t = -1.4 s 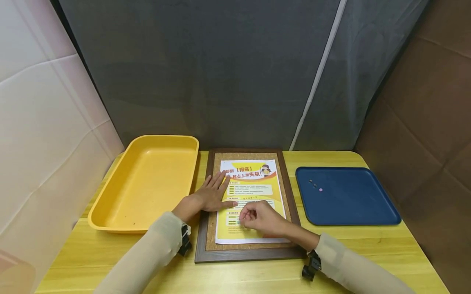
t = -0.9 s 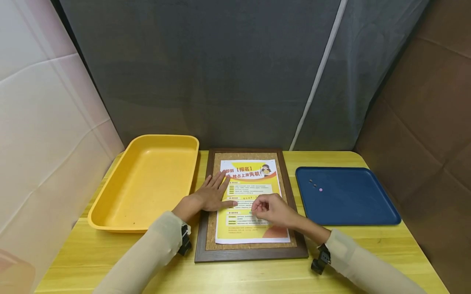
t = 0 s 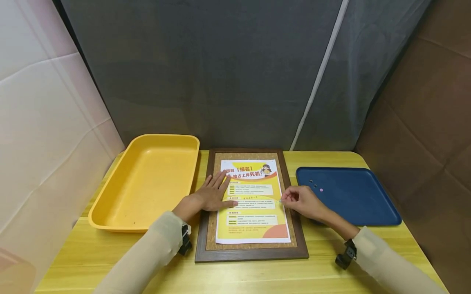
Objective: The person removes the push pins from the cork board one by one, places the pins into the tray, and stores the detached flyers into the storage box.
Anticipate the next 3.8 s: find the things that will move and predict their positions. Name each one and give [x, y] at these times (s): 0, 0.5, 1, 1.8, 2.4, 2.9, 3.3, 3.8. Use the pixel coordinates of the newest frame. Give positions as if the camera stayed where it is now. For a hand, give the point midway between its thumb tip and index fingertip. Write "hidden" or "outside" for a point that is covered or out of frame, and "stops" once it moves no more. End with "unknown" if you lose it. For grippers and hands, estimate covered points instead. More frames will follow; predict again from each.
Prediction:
small white push pin: [281, 202] [298, 198] [309, 193] [313, 194] hidden hidden hidden hidden
right hand: [271, 202] [288, 197] [300, 194] [305, 194] [297, 189] [282, 184] [273, 184] unknown

